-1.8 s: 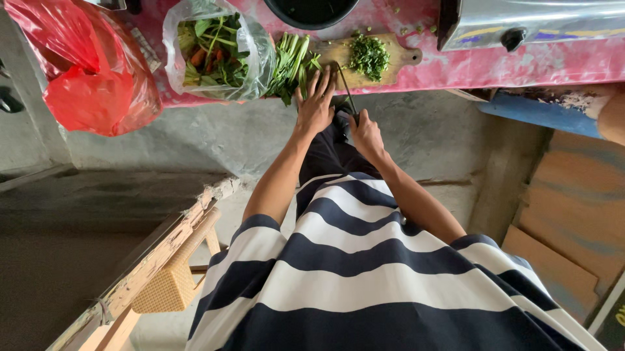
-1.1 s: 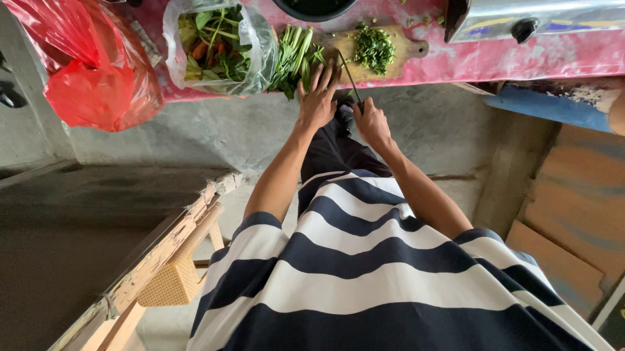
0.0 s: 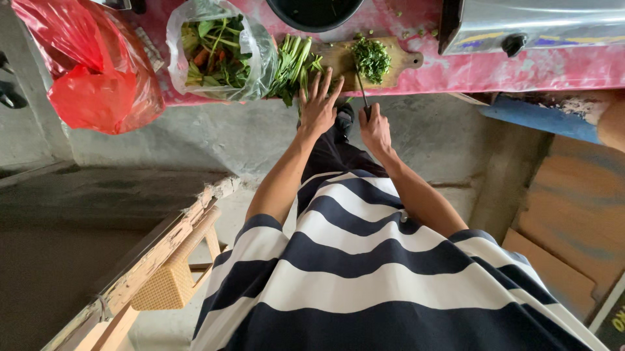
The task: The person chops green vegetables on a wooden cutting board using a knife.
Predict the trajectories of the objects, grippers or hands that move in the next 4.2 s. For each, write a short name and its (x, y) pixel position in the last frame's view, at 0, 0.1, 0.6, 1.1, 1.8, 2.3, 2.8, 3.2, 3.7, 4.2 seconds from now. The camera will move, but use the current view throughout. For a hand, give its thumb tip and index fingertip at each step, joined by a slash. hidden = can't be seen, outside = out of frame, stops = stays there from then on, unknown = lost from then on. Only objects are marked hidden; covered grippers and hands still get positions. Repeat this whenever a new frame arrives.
kitchen knife with black handle: (361, 89) (361, 86) (355, 90) (355, 91) (355, 92) (355, 92) (353, 88) (350, 76) stops
small bunch of green vegetable stalks: (314, 66) (314, 66) (315, 66) (312, 69) (328, 86) (323, 82) (309, 85) hidden hidden hidden
left hand: (332, 109)/(342, 77) (335, 107)/(343, 77) (335, 104)/(337, 79) (338, 107)/(341, 77) (321, 99)/(320, 78) (312, 86)/(313, 75) (332, 107)/(336, 76) (330, 112)/(337, 78) stops

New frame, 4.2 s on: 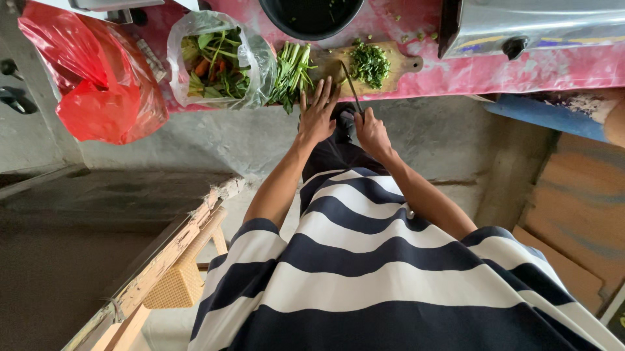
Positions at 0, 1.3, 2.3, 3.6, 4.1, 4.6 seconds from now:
left hand: (334, 122)/(338, 85) (330, 117)/(338, 87) (333, 120)/(339, 88) (332, 119)/(338, 87) (328, 111)/(335, 86) (328, 112)/(337, 86)
right hand: (356, 116)/(364, 118) (353, 115)/(362, 117) (354, 125)/(362, 126) (349, 109)/(359, 106) (358, 124)/(366, 126) (363, 124)/(371, 127)

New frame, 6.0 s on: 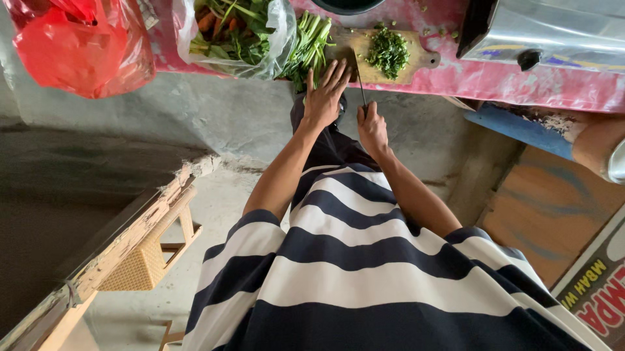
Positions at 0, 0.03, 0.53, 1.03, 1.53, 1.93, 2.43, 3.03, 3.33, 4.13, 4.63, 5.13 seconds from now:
kitchen knife with black handle: (359, 78) (359, 77) (360, 79) (357, 75) (358, 82) (354, 73) (352, 85) (353, 85) (349, 80) (346, 76) (349, 81) (345, 70)
left hand: (334, 98)/(348, 71) (334, 100)/(348, 71) (332, 98)/(348, 68) (334, 100)/(347, 70) (336, 102)/(346, 69) (339, 107)/(343, 68) (331, 102)/(341, 73) (327, 102)/(339, 76) (326, 103)/(339, 74) (323, 103)/(337, 77) (326, 105)/(337, 78) (325, 111)/(336, 79)
right hand: (360, 109)/(367, 111) (359, 107)/(367, 109) (358, 108)/(367, 110) (358, 103)/(366, 105) (360, 112)/(369, 113) (358, 102)/(368, 99) (354, 113)/(364, 115) (353, 113)/(361, 115) (350, 108)/(359, 108) (346, 106)/(357, 107) (350, 109)/(359, 112) (348, 97)/(358, 95)

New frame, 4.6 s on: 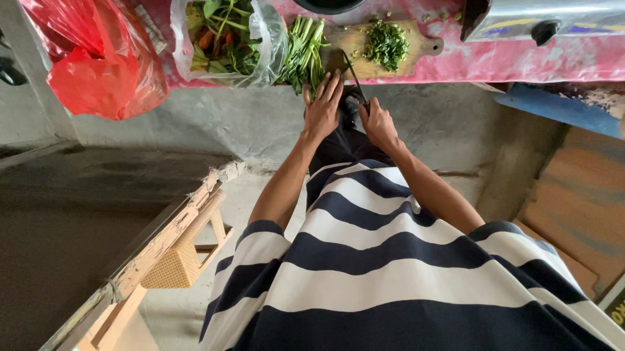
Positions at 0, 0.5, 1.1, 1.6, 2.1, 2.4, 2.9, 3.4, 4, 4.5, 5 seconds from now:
kitchen knife with black handle: (354, 78) (349, 68) (347, 68) (352, 79) (347, 65) (351, 75) (347, 70) (359, 73) (368, 72) (363, 72) (359, 65)
left hand: (333, 106)/(341, 78) (334, 112)/(341, 79) (332, 110)/(340, 78) (329, 108)/(341, 77) (332, 110)/(341, 77) (333, 109)/(341, 76) (332, 112)/(342, 79) (333, 114)/(336, 77) (337, 118)/(337, 79) (335, 110)/(337, 82) (334, 102)/(340, 73)
right hand: (359, 107)/(369, 109) (355, 95)/(366, 91) (355, 96)/(366, 97) (357, 110)/(369, 108) (354, 94)/(366, 90) (355, 105)/(366, 107) (351, 96)/(362, 92) (363, 99)/(374, 99) (373, 102)/(380, 103) (362, 107)/(363, 102) (359, 100)/(360, 94)

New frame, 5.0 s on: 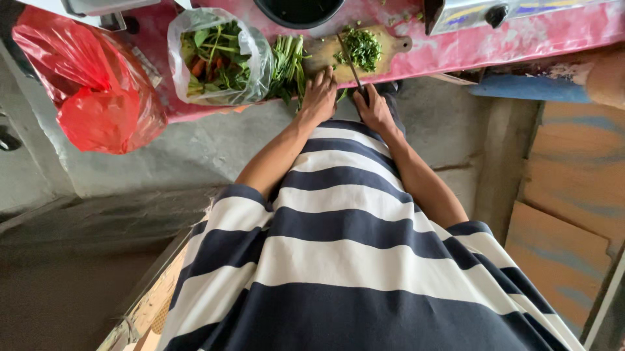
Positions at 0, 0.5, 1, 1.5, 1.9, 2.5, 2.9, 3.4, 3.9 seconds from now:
kitchen knife with black handle: (350, 64) (349, 75) (348, 83) (348, 81) (344, 73) (345, 80) (336, 58) (344, 83) (337, 63)
right hand: (354, 96)/(354, 90) (358, 100)/(360, 96) (357, 107)/(361, 103) (357, 110)/(362, 104) (351, 99)/(358, 96) (352, 106)/(358, 104) (345, 86)/(352, 77) (348, 105)/(356, 103) (345, 91)/(352, 85)

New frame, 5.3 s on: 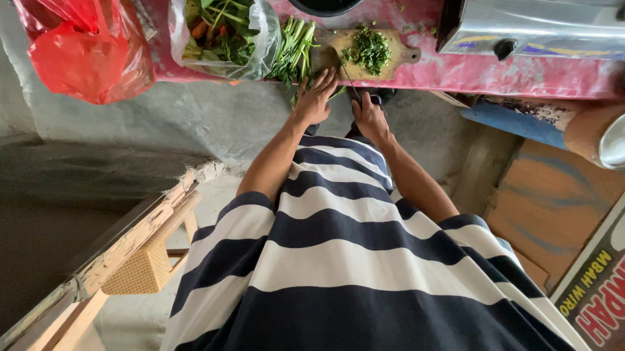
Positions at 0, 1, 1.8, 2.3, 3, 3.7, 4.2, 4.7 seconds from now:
left hand: (327, 107)/(336, 75) (329, 107)/(335, 74) (332, 102)/(328, 68) (328, 96)/(326, 67) (325, 94)/(326, 66) (322, 97)/(327, 65) (324, 96)/(328, 68) (325, 99)/(328, 71)
right hand: (354, 104)/(363, 101) (349, 109)/(356, 110) (348, 112)/(356, 115) (352, 115)/(359, 119) (344, 115)/(351, 118) (342, 108)/(349, 113) (340, 102)/(349, 105) (342, 107)/(349, 110)

